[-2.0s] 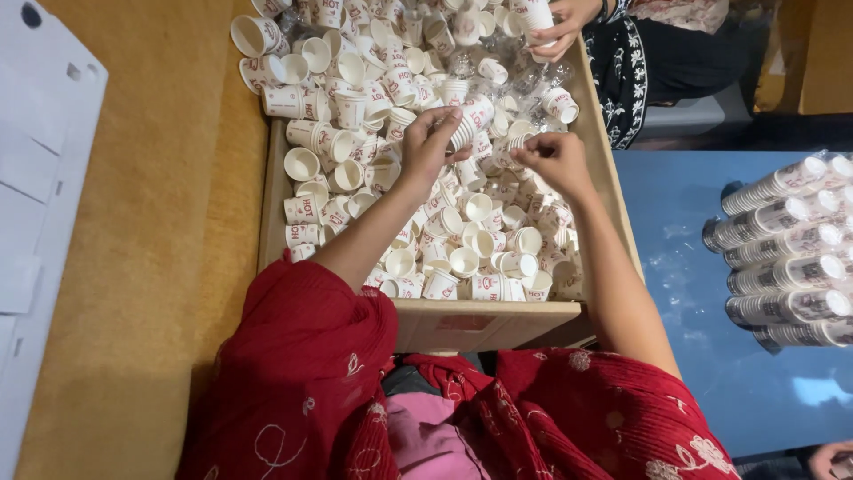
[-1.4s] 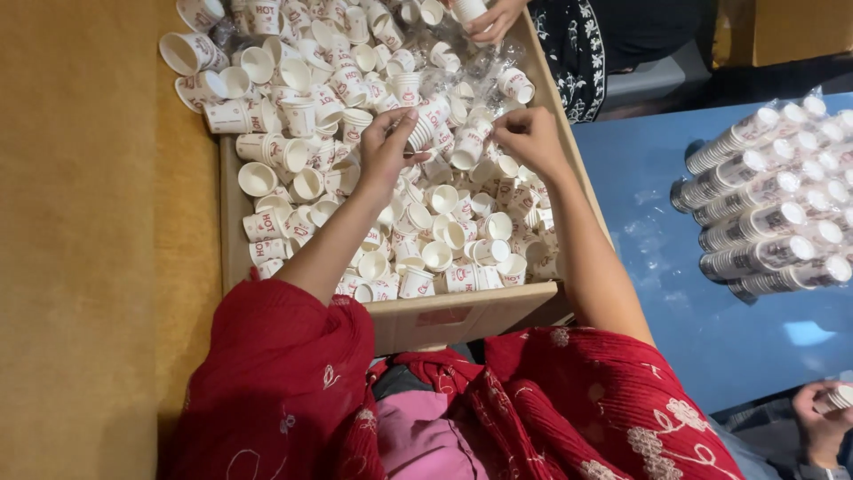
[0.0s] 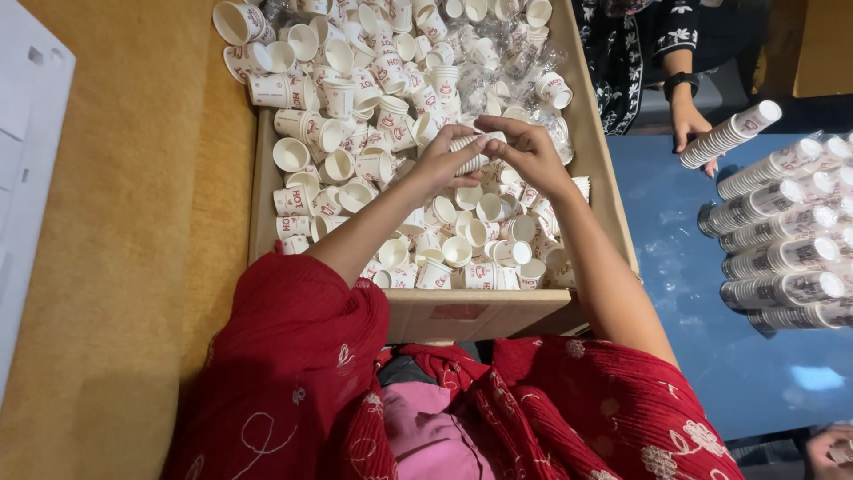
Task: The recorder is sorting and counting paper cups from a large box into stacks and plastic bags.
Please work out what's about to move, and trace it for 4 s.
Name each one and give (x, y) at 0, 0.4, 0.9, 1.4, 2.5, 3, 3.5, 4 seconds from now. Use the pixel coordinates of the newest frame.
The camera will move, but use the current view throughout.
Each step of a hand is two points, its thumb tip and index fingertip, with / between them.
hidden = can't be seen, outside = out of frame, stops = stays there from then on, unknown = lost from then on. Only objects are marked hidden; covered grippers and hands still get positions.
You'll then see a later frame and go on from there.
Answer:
long stack of white paper cups: (475, 151) (466, 143) (468, 147) (464, 143) (456, 138) (456, 134) (459, 140) (460, 145)
left hand: (476, 136)/(470, 134) (471, 132)/(462, 130) (474, 137)/(463, 134) (471, 138)/(461, 135) (462, 128)/(449, 123) (462, 128)/(455, 119) (467, 132)/(459, 124) (466, 138)/(460, 130)
right hand: (487, 144)/(480, 122) (516, 164)/(520, 149) (502, 158)/(508, 149) (499, 145)/(503, 144) (506, 148)/(502, 131) (495, 153)/(504, 145) (519, 139)/(523, 132) (516, 149)/(524, 146)

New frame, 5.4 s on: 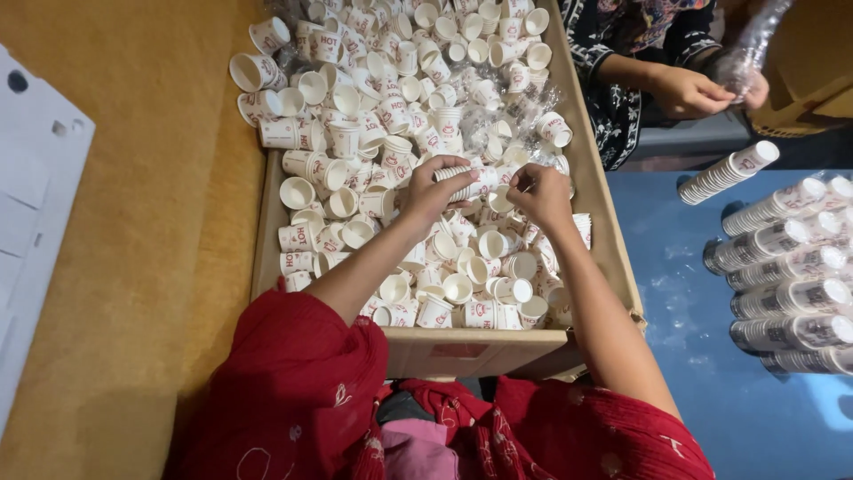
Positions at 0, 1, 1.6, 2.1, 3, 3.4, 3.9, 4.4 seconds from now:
right hand: (512, 192)/(517, 186) (513, 190)/(521, 184) (508, 190)/(519, 185) (515, 181)/(521, 176) (523, 183)/(524, 176) (517, 189)/(518, 177) (519, 181)/(528, 172) (520, 176)/(529, 172)

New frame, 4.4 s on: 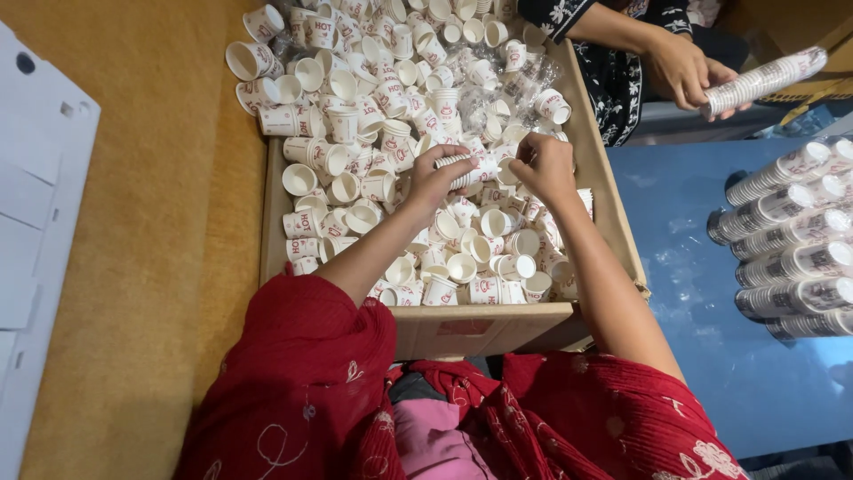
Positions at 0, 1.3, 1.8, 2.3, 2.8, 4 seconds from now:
long stack of white paper cups: (467, 168) (466, 166) (468, 167) (474, 177) (481, 181) (473, 170)
left hand: (473, 162)/(468, 154) (472, 160)/(467, 153) (473, 160)/(468, 153) (482, 166)/(476, 160) (490, 178)/(484, 171) (486, 171)/(475, 159)
right hand: (515, 162)/(523, 157) (539, 143)/(540, 138) (515, 167)/(510, 156) (514, 170)/(527, 130) (504, 177)/(515, 165) (518, 181)/(518, 173)

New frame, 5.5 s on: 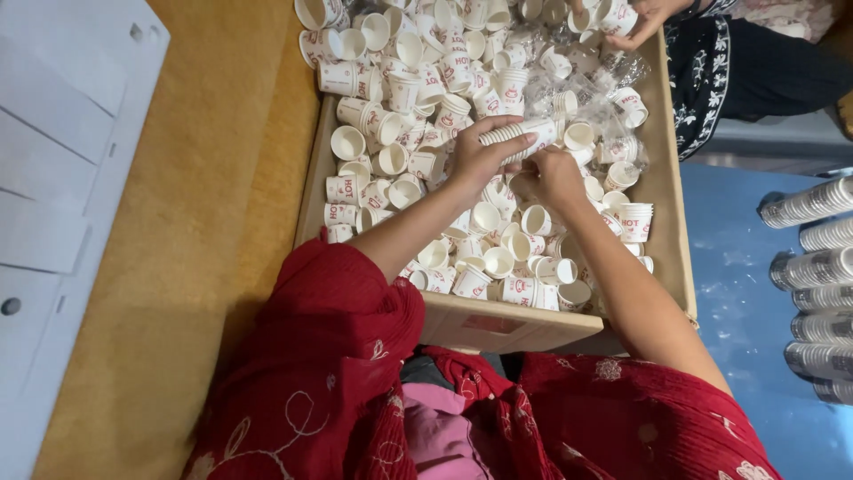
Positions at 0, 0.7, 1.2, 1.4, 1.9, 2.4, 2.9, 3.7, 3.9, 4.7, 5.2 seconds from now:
long stack of white paper cups: (518, 139) (523, 145) (524, 150) (521, 146) (522, 142) (523, 143) (528, 153) (521, 145) (525, 155) (529, 161) (533, 165)
left hand: (530, 138)/(523, 124) (535, 148)/(528, 129) (534, 153)/(529, 135) (532, 151)/(526, 135) (528, 144)/(520, 128) (529, 148)/(522, 129) (535, 155)/(528, 136) (532, 150)/(526, 130) (536, 156)/(532, 140) (530, 150)/(531, 163) (535, 152)/(537, 161)
right hand: (521, 178)/(529, 169) (585, 155)/(588, 137) (586, 137)/(595, 139) (575, 139)/(588, 147) (571, 169)/(566, 155) (522, 210)/(517, 192) (517, 208)/(528, 166) (554, 174)/(571, 143) (562, 167)/(570, 142) (563, 161)/(570, 155) (553, 208)/(564, 200)

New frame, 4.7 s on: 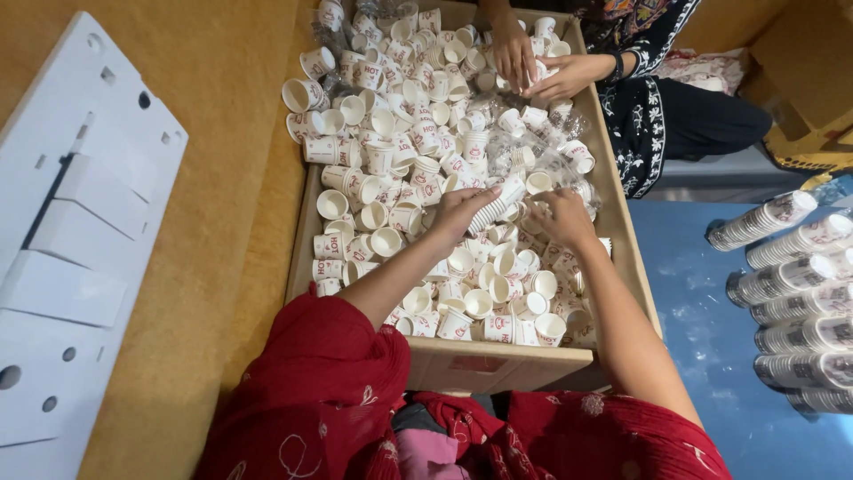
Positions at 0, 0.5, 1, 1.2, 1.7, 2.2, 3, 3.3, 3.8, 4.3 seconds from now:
long stack of white paper cups: (497, 204) (500, 207) (446, 145) (442, 141) (446, 145) (454, 148) (455, 150) (462, 155) (457, 149) (465, 159)
short stack of paper cups: hidden hidden hidden hidden hidden hidden hidden hidden (472, 233) (512, 189)
left hand: (496, 194)/(499, 205) (501, 196)/(504, 203) (433, 128)/(452, 142) (428, 124)/(446, 141) (432, 128)/(452, 146) (437, 130)/(457, 143) (441, 132)/(461, 151) (452, 137)/(464, 153) (448, 133)/(459, 145) (456, 142)/(468, 156)
right hand: (529, 200)/(535, 195) (526, 244)/(535, 235) (434, 303)/(422, 270) (407, 322)/(408, 293) (492, 243)/(500, 225) (454, 273)/(456, 231) (469, 255)/(464, 246) (464, 265)/(454, 232) (470, 238)/(469, 221) (519, 175)/(522, 143)

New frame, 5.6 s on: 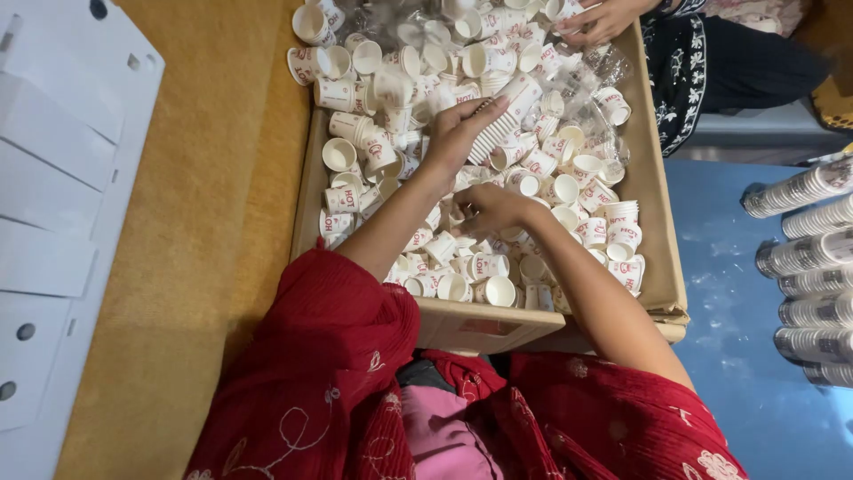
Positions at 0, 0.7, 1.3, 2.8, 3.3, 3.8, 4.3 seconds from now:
right hand: (456, 228)/(464, 212) (569, 95)/(575, 97) (523, 144)/(525, 132) (522, 145)/(512, 142) (499, 183)/(493, 174) (506, 196)/(499, 172) (575, 116)/(580, 85)

